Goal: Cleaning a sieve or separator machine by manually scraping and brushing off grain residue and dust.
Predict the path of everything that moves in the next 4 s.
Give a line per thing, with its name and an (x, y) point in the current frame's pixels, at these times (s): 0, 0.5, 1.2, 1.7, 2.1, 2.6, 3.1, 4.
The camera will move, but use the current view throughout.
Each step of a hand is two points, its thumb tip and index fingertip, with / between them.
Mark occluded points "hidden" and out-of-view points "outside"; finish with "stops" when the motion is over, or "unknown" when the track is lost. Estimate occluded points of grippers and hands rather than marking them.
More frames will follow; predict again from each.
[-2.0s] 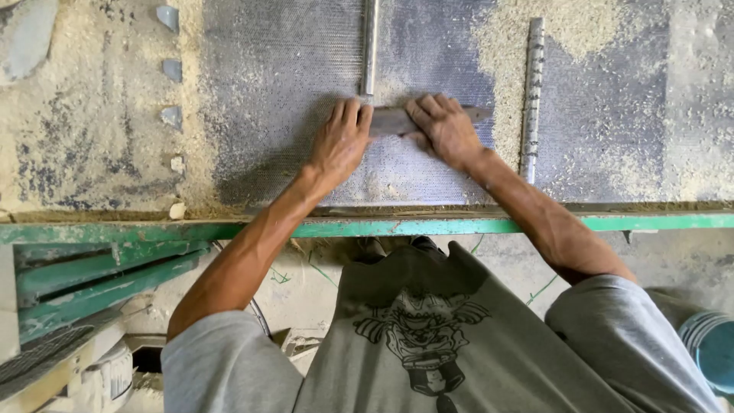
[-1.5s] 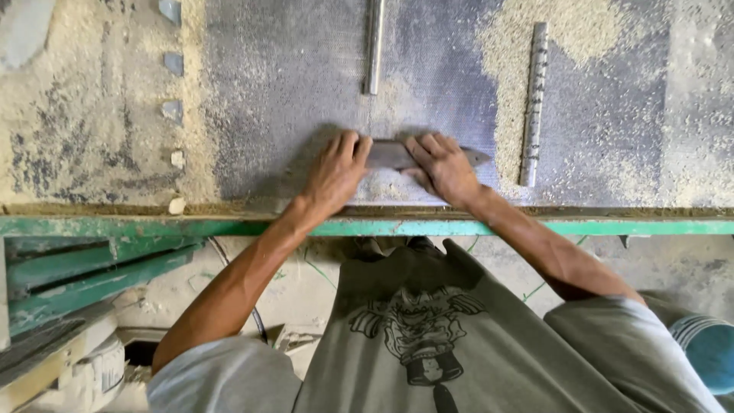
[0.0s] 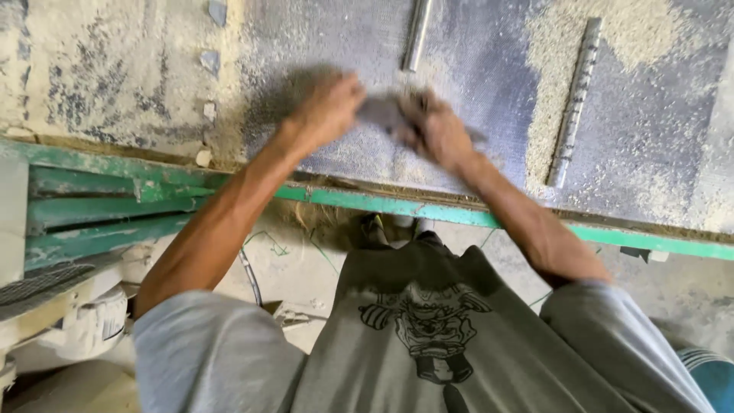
wooden-handled wire brush: (401, 117) (415, 158) (425, 115) (414, 127) (439, 126) (447, 158) (519, 26) (505, 39)
left hand: (353, 113)/(356, 99) (368, 163)/(372, 133) (372, 127)/(376, 86) (363, 150)/(359, 124) (396, 143)/(398, 130) (411, 119)/(425, 113) outside outside/(504, 3)
right hand: (396, 135)/(399, 96) (414, 170)/(412, 135) (417, 127)/(421, 85) (411, 151)/(407, 117) (435, 164)/(428, 133) (437, 169)/(452, 130) (506, 41)/(533, 32) (498, 42)/(530, 37)

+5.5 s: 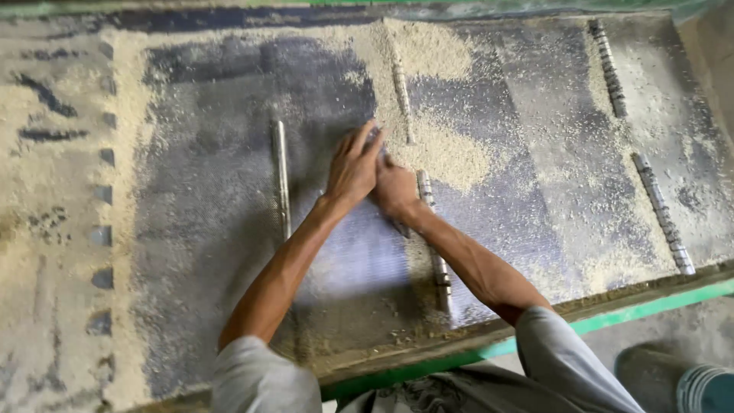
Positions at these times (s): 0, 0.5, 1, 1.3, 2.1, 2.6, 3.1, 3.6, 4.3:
wooden-handled wire brush: (388, 178) (350, 153) (339, 106) (334, 71) (364, 87) (494, 202) (539, 253) (530, 252) (523, 252)
left hand: (367, 158)/(385, 130) (331, 223)/(328, 203) (331, 230)/(331, 216) (340, 204)/(333, 187) (348, 88)/(355, 60) (398, 211)/(398, 192) (415, 204)/(414, 181) (415, 247)/(403, 220) (412, 204)/(430, 193)
right hand: (372, 177)/(380, 161) (341, 147)/(342, 121) (334, 105)/(349, 87) (325, 73)/(329, 43) (362, 95)/(362, 80) (489, 199)/(493, 177) (536, 254)/(537, 232) (523, 250)/(524, 241) (515, 262)/(527, 235)

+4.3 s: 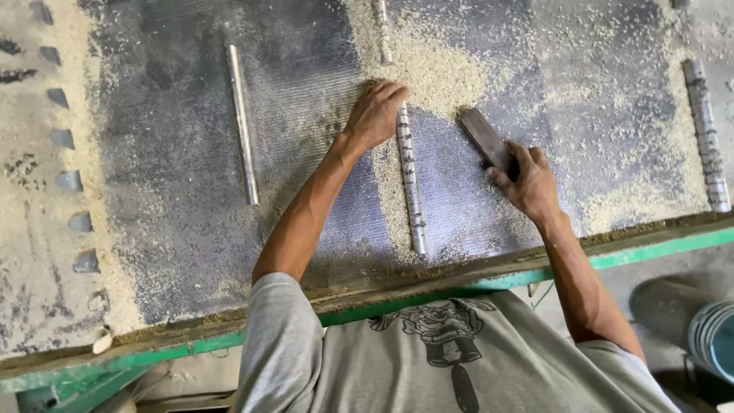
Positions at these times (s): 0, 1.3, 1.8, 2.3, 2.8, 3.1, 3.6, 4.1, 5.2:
wooden-handled wire brush: (502, 161) (444, 60) (549, 138) (516, 150) (496, 145) stops
left hand: (388, 106)/(409, 92) (347, 77)/(357, 73) (474, 89)/(468, 75) (418, 114)/(408, 118) (405, 115)/(396, 119) (397, 110)/(399, 116) (408, 114)/(403, 119) (406, 107)/(401, 116) (428, 103)/(424, 96)
right hand: (489, 173)/(510, 143) (444, 78)/(439, 47) (540, 147)/(556, 123) (506, 166)/(530, 134) (395, 258)/(425, 254) (403, 250)/(429, 251) (406, 253)/(424, 254) (402, 237)/(420, 234) (409, 94)/(416, 110)

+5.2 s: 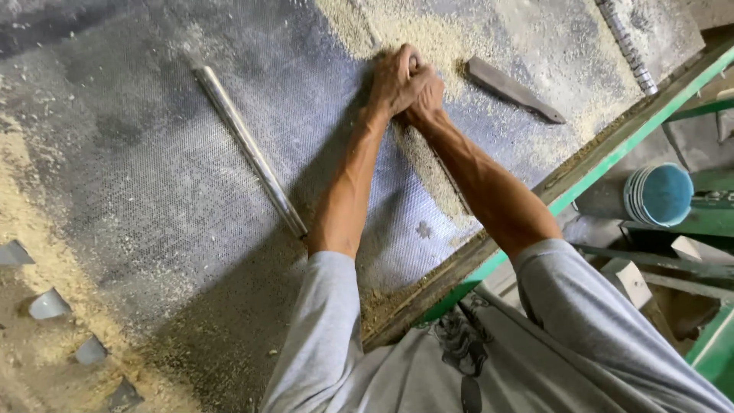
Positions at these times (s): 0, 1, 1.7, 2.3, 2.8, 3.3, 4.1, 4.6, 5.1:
metal rod with dark rings of filings: (436, 149) (450, 154) (445, 148) (457, 151) (450, 152) (461, 155) (461, 164) (472, 158) (485, 153)
left hand: (430, 68)/(418, 63) (408, 86)/(399, 92) (409, 102)/(407, 113) (429, 98)/(419, 107) (428, 99)/(417, 111) (422, 143)/(414, 124) (401, 180)/(389, 165) (427, 146)/(427, 155) (529, 171)/(502, 150)
right hand: (394, 67)/(403, 81) (394, 129)/(399, 107) (499, 191)/(508, 172) (505, 199)/(514, 180) (497, 199)/(508, 184) (526, 186)/(530, 171) (541, 169)/(537, 151) (532, 175)/(529, 160) (520, 173)/(513, 161)

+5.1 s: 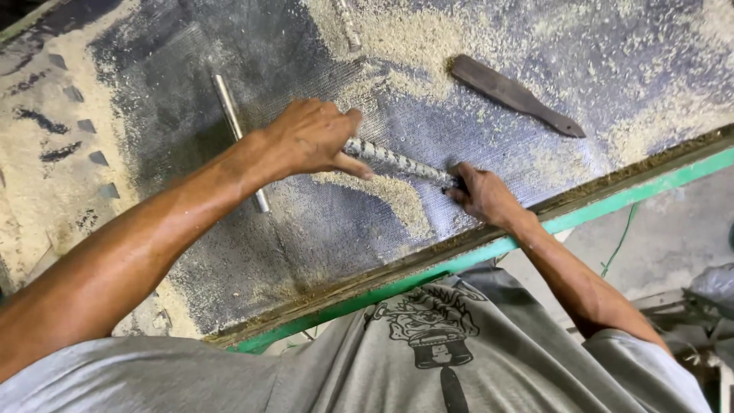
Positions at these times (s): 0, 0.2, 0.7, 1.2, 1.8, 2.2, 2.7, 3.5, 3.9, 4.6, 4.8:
metal rod with dark rings of filings: (388, 158) (389, 158) (387, 133) (358, 108) (369, 56) (380, 66) (396, 64) (425, 66) (416, 79) (409, 76) (410, 75)
left hand: (360, 171)/(328, 146) (367, 129)/(348, 129) (382, 80)/(353, 80) (374, 12)/(337, 20) outside outside outside outside/(431, 12) outside/(425, 35) (434, 19)/(453, 6) (443, 21)/(459, 9)
right hand: (449, 190)/(454, 178) (440, 187)/(449, 175) (405, 174)/(414, 166) (474, 66)/(465, 61) (426, 94)/(418, 123) (407, 125)/(391, 128) (410, 109)/(397, 105) (434, 108)/(422, 95) (428, 119)/(416, 108) (418, 121)/(405, 113) (418, 119)/(404, 114)

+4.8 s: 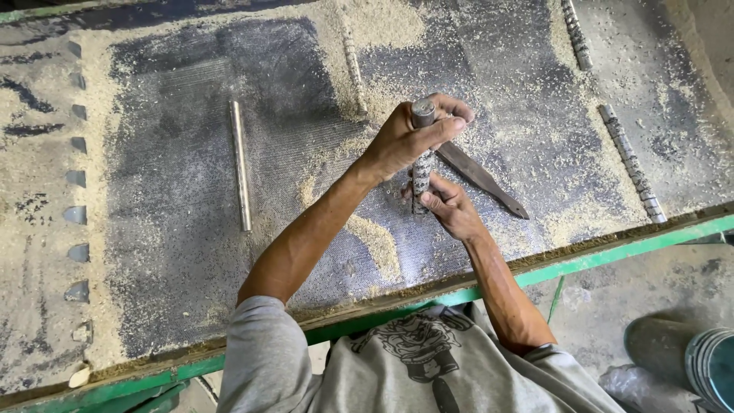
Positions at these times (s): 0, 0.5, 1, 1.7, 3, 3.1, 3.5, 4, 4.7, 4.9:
metal rod with dark rings of filings: (422, 163) (427, 159) (422, 162) (423, 170) (435, 108) (435, 109) (430, 122) (428, 138) (424, 180) (424, 169)
left hand: (459, 130)/(467, 125) (457, 144)/(466, 132) (457, 119)/(464, 126) (460, 129)/(465, 140) outside/(494, 9) outside/(488, 8) (456, 10)/(456, 28) (478, 49)/(464, 84) (445, 74)/(435, 101) (434, 59)/(425, 88)
right hand: (420, 198)/(408, 193) (425, 193)/(413, 181) (423, 196)/(410, 194) (424, 202)/(409, 202) (410, 100)/(417, 81) (409, 100)/(416, 97) (419, 125)/(409, 125) (419, 100)/(417, 102) (408, 171)/(409, 184) (407, 170)/(403, 180)

